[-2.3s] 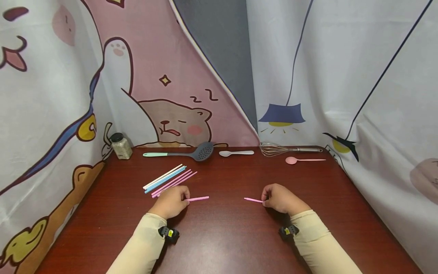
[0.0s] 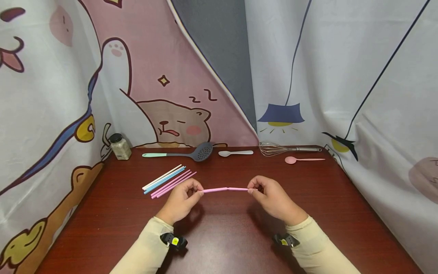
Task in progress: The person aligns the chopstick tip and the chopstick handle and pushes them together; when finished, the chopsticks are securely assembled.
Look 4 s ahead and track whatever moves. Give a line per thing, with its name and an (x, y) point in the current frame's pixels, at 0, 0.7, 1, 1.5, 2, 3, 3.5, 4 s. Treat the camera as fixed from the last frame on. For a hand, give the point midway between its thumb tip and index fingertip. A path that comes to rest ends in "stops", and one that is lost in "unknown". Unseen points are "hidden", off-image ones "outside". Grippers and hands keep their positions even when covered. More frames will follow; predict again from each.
pink chopstick handle: (214, 190) (212, 187) (212, 186) (212, 186) (211, 187) (177, 190) (170, 192) (167, 192)
pink chopstick tip: (240, 189) (242, 185) (242, 183) (241, 185) (241, 185) (201, 185) (189, 180) (186, 178)
left hand: (208, 193) (207, 189) (207, 187) (207, 189) (206, 190) (173, 193) (165, 199) (162, 200)

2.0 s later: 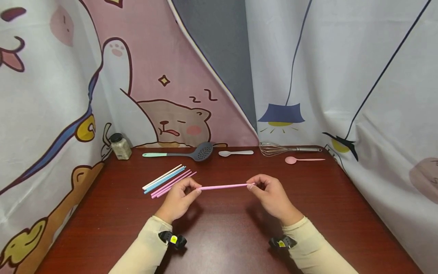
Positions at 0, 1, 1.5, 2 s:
pink chopstick handle: (211, 187) (177, 190) (170, 192) (167, 192)
pink chopstick tip: (241, 185) (201, 185) (190, 180) (187, 177)
left hand: (206, 190) (174, 192) (165, 199) (162, 200)

